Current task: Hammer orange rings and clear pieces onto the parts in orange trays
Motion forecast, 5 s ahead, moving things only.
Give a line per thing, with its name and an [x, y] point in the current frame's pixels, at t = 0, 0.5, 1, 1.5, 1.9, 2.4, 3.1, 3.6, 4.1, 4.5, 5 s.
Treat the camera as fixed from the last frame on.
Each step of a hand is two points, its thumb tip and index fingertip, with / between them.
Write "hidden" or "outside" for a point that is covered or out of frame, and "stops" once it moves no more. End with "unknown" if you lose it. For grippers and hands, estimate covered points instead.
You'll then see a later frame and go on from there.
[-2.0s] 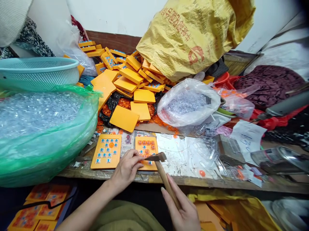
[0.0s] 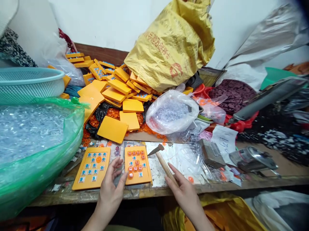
wooden-handled hammer: [167, 170] [177, 179] stops
orange tray with parts and rings: [137, 165] [137, 163] [141, 167] [136, 169] [137, 165] [137, 168] [137, 175] [136, 179] [134, 180] [136, 175] [134, 174]
left hand: [125, 171]/[119, 159] [133, 162]/[125, 151] [138, 167]/[135, 160] [136, 171]/[130, 161] [137, 168]/[133, 158] [140, 172]/[137, 162] [140, 174]/[137, 167] [132, 168]/[132, 163] [129, 168]/[130, 165] [128, 165]/[131, 159] [129, 163]/[130, 157]
right hand: [168, 175]/[167, 164] [144, 172]/[143, 162] [179, 137]/[177, 133] [162, 113]/[164, 111] [162, 136]/[160, 134] [146, 172]/[148, 167] [154, 153]/[154, 148] [151, 145]/[152, 141] [150, 144]/[149, 142] [139, 168]/[135, 167] [137, 166]/[146, 153]

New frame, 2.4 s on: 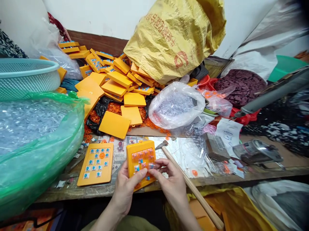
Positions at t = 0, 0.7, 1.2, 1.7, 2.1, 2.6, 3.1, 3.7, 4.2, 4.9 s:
orange tray with parts and rings: [142, 164] [142, 171] [142, 175] [139, 175] [142, 171] [140, 171] [150, 174] [139, 161] [136, 161] [114, 177]
left hand: [146, 168]/[141, 158] [146, 171]/[142, 163] [137, 164]/[136, 158] [134, 164]/[134, 160] [133, 161]/[135, 154] [134, 160]/[134, 152] [144, 159]/[143, 155] [145, 179]/[133, 151] [145, 176]/[132, 157] [116, 192]/[112, 164]
right hand: [151, 168]/[153, 163] [159, 148]/[158, 143] [155, 140]/[155, 135] [153, 138]/[152, 137] [145, 164]/[141, 164] [142, 162]/[151, 149] [168, 150]/[168, 145] [174, 146]/[173, 146] [149, 173]/[152, 172] [45, 126]/[33, 132]

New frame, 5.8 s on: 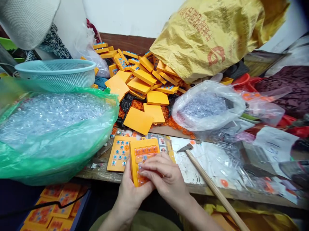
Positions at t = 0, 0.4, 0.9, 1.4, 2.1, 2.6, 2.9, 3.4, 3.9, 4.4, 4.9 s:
wooden-handled hammer: [211, 184] [211, 184] [211, 184] [211, 184] [200, 168] [202, 167] [190, 164] [181, 156] [187, 156] [190, 159] [193, 156]
orange tray with parts and rings: [146, 160] [154, 165] [127, 169] [139, 163] [126, 157] stops
small orange ring: hidden hidden hidden hidden hidden hidden hidden hidden [159, 146] [171, 151] [161, 148]
left hand: [158, 174]/[141, 155] [162, 176]/[147, 152] [118, 162]/[115, 151] [129, 155]/[128, 146] [127, 152]/[122, 142] [165, 148]/[168, 147] [160, 148]/[164, 149] [159, 147]/[163, 146] [158, 147]/[162, 144] [174, 153]/[174, 146] [158, 149]/[158, 134]
right hand: [143, 169]/[139, 171] [151, 167]/[165, 147] [132, 164]/[149, 139] [157, 163]/[159, 152] [197, 166]/[197, 161] [198, 170]/[198, 167] [187, 166]/[184, 157] [186, 163]/[175, 148] [182, 161]/[182, 148] [177, 150]/[179, 137] [186, 158]/[186, 145]

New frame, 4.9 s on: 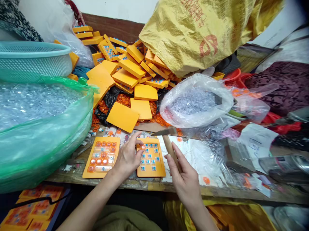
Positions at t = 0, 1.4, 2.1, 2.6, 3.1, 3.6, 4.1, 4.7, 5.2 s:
wooden-handled hammer: [173, 157] [170, 163] [169, 164] [171, 165] [161, 157] [173, 166] [171, 157] [168, 157] [184, 160]
left hand: [141, 148]/[141, 132] [130, 140]/[134, 135] [146, 142]/[149, 141] [144, 145]/[146, 127] [145, 146]/[144, 127] [120, 134]/[123, 134] [152, 145]/[156, 144] [150, 145]/[155, 137] [148, 145]/[150, 129]
right hand: [167, 158]/[169, 144] [156, 165]/[169, 151] [156, 164]/[167, 150] [161, 163]/[168, 150] [169, 165]/[160, 148] [170, 167]/[173, 156] [163, 152]/[168, 141] [171, 165]/[165, 151] [176, 162]/[180, 149]

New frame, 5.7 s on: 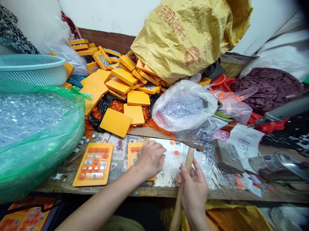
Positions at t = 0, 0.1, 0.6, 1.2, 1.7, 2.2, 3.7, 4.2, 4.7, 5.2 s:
wooden-handled hammer: [185, 173] [189, 176] [179, 169] [165, 161] [160, 162] [163, 165] [176, 169] [169, 164] [164, 161] [174, 169]
small orange ring: [176, 153] [178, 154] [147, 148] hidden hidden hidden hidden hidden hidden hidden
left hand: [163, 155]/[166, 155] [174, 159]/[177, 162] [148, 148]/[154, 136] [142, 150]/[139, 131] [142, 151]/[139, 131] [141, 151]/[139, 131] [147, 132]/[149, 136] [146, 150]/[149, 136] [145, 151]/[149, 134] [151, 138]/[156, 135]
right hand: [182, 162]/[191, 156] [186, 165]/[196, 159] [174, 166]/[181, 157] [165, 167]/[163, 152] [162, 167]/[158, 153] [161, 167]/[161, 154] [171, 164]/[179, 156] [165, 165]/[167, 152] [166, 168]/[162, 153] [169, 168]/[176, 158]

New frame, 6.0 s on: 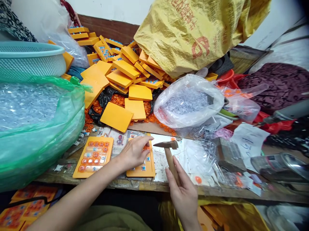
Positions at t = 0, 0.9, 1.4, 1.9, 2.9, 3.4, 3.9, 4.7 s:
wooden-handled hammer: [172, 168] [175, 169] [176, 169] [168, 173] hidden hidden [173, 173] [155, 177]
left hand: [147, 149]/[153, 139] [152, 129]/[156, 129] [154, 130]/[156, 132] [138, 155]/[146, 140] [152, 127]/[158, 127] [153, 130]/[157, 129] [148, 142]/[152, 135] [137, 162]/[140, 141]

